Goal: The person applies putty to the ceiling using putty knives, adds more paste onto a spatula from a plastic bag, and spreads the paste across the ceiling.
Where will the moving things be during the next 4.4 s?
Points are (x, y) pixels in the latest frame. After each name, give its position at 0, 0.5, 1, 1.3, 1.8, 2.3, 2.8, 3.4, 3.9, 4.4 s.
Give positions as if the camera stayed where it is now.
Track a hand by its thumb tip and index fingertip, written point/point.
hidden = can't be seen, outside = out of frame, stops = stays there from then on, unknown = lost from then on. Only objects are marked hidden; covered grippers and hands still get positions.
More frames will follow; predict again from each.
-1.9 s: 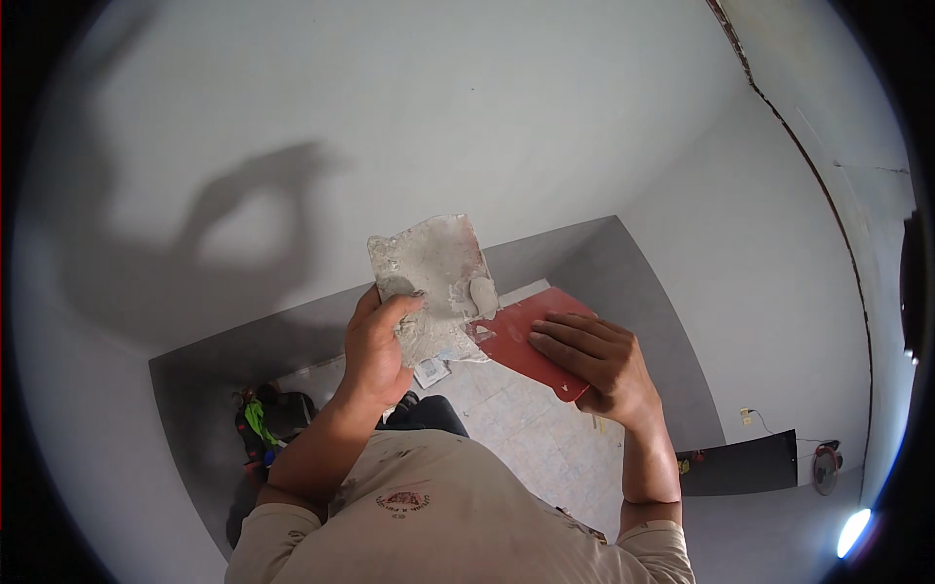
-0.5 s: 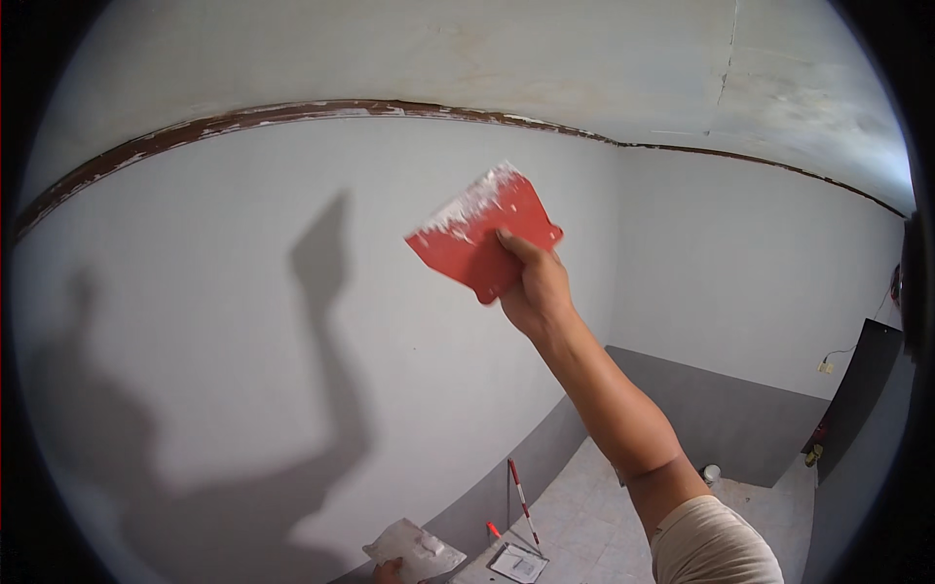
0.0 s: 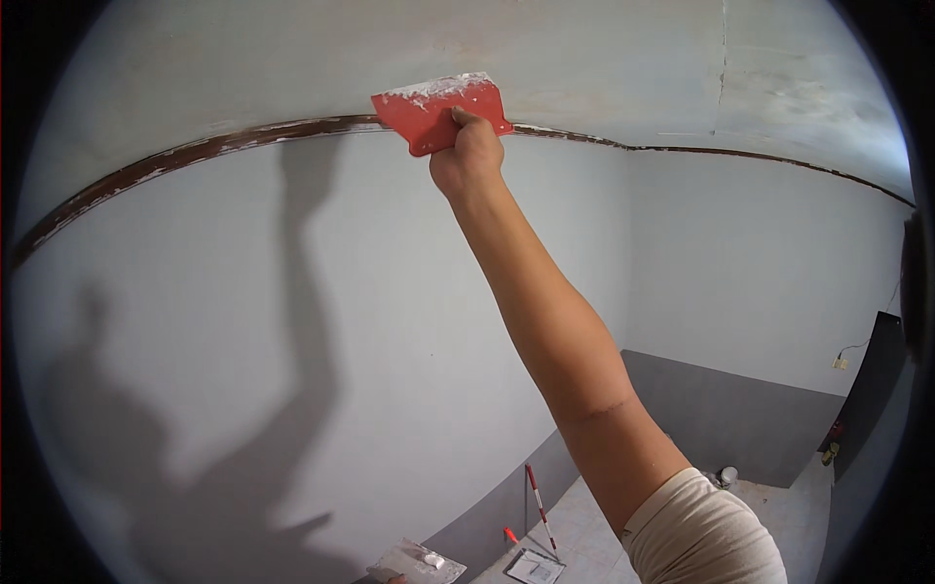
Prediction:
red plastic putty knife: (438, 111) (441, 97) (445, 78) (443, 83) (444, 87) (433, 74) (444, 93) (446, 95) (450, 78) (425, 84)
putty-covered white spatula: (416, 565) (408, 571) (410, 575) (406, 578) (427, 572) (426, 577) (436, 572) (442, 580) (441, 579) outside
left hand: outside/(399, 574) outside/(403, 583) outside outside outside/(415, 583) outside outside outside outside outside
right hand: (458, 108)/(459, 103) (456, 94)/(460, 89) (451, 67)/(460, 58) (453, 82)/(463, 67) (452, 79)/(458, 72) (439, 69)/(448, 57) (453, 89)/(460, 83) (454, 90)/(466, 79) (452, 66)/(458, 56) (418, 86)/(436, 66)

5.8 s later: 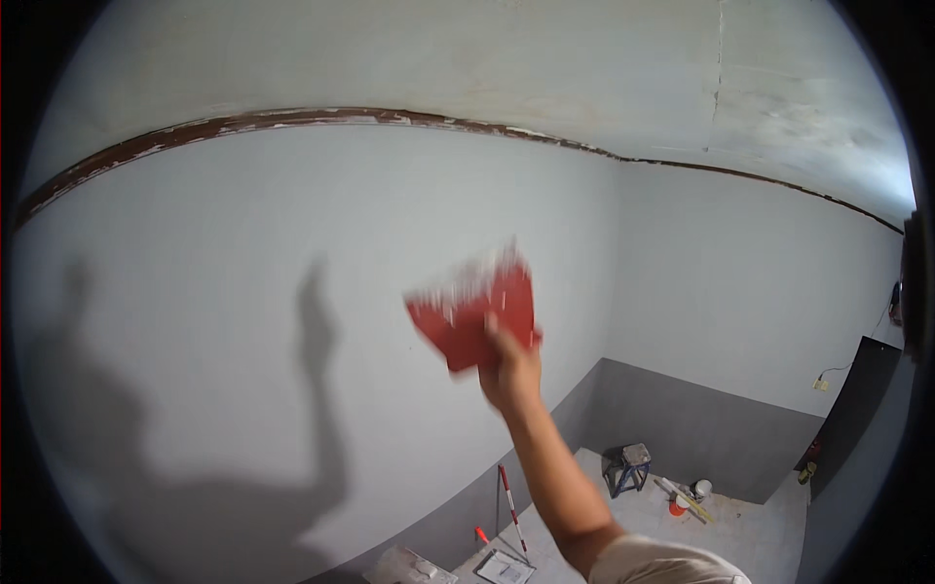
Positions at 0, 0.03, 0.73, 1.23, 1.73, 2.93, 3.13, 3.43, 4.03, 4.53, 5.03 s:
red plastic putty knife: (475, 311) (484, 339) (541, 445) (551, 461) (551, 463) (525, 468) (521, 474) (520, 493) (522, 410) (495, 201) (482, 133)
putty-covered white spatula: (409, 568) (407, 566) (441, 479) (457, 469) (466, 464) (434, 470) (435, 471) (430, 473) (401, 532) (390, 554) (358, 556)
left hand: outside/(404, 581) outside/(403, 580) (416, 499)/(411, 479) (440, 492)/(432, 473) (451, 488)/(449, 475) (435, 491)/(427, 475) (436, 490)/(431, 476) (429, 491)/(426, 478) (387, 544)/(376, 533) (380, 571)/(372, 562) outside/(357, 577)
right hand: (494, 313)/(500, 292) (497, 352)/(502, 332) (550, 467)/(550, 457) (549, 476)/(546, 465) (562, 481)/(540, 463) (550, 488)/(508, 475) (553, 484)/(506, 474) (554, 493)/(516, 486) (550, 398)/(543, 391) (528, 191)/(524, 188) (511, 123)/(505, 121)

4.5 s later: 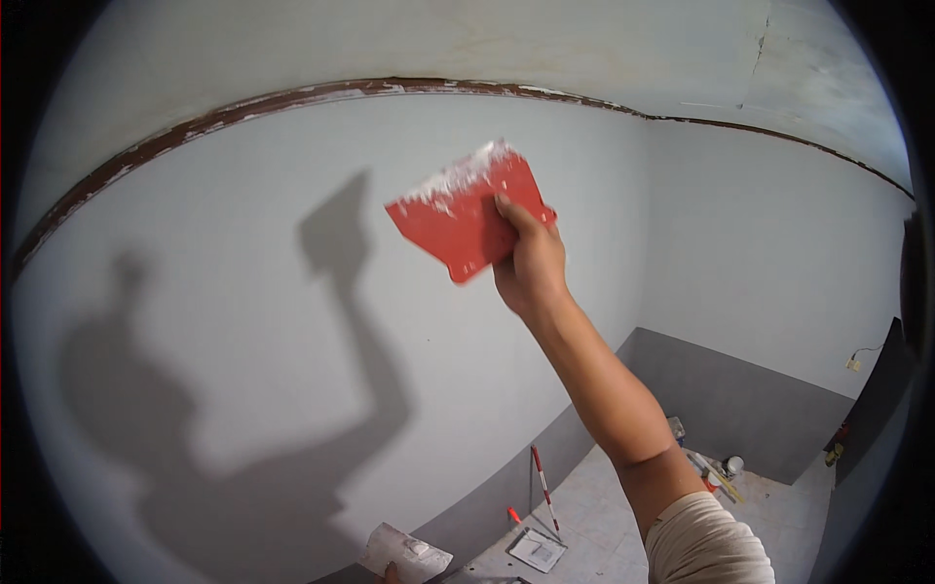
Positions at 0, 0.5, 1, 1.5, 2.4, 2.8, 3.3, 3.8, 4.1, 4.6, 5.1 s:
red plastic putty knife: (469, 210) (444, 130) (442, 79) (408, 64) (386, 53) (419, 72) (380, 47) (422, 50) (419, 55) (346, 47) (393, 24)
putty-covered white spatula: (405, 555) (376, 556) (366, 566) outside (357, 583) outside (347, 582) hidden hidden hidden hidden
left hand: (395, 572)/(389, 562) outside/(376, 575) outside outside outside stops
right hand: (506, 195)/(504, 189) (476, 113)/(473, 110) (462, 69)/(466, 67) (402, 52)/(399, 53) (380, 45)/(380, 40) (418, 64)/(425, 51) (367, 55)/(361, 54) (402, 62)/(401, 42) (399, 81)/(432, 26) (344, 84)/(383, 26) (362, 62)/(415, 16)

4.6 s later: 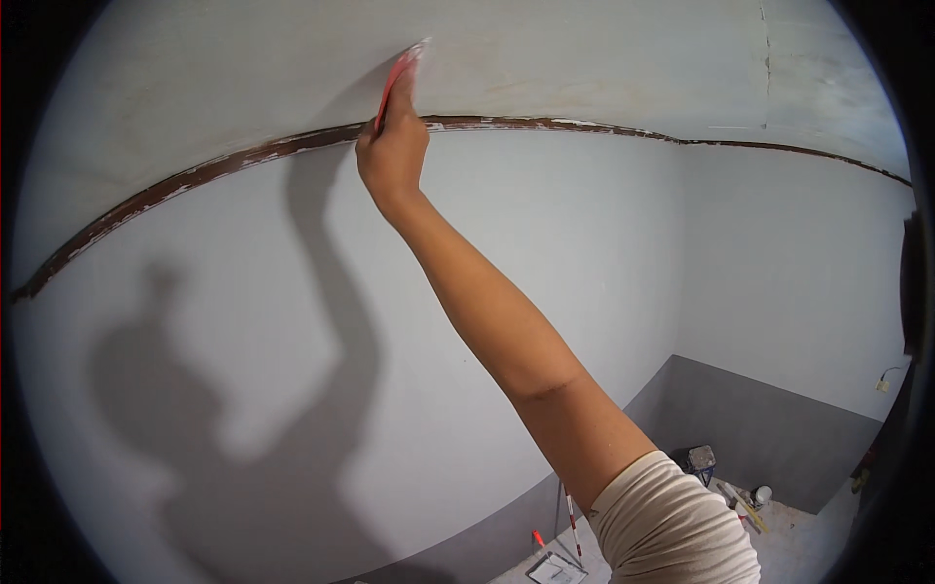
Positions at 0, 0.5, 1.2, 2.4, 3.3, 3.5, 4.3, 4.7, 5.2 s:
red plastic putty knife: (394, 82) (435, 61) (461, 81) (485, 21) (323, 177) (410, 363) hidden hidden hidden
right hand: (394, 115)/(427, 64) (409, 96)/(455, 54) (446, 90)/(438, 83) (458, 59)/outside (365, 231)/(328, 158) (450, 393)/(419, 357) (622, 551)/(616, 562) (628, 563)/(626, 574) (633, 577)/outside

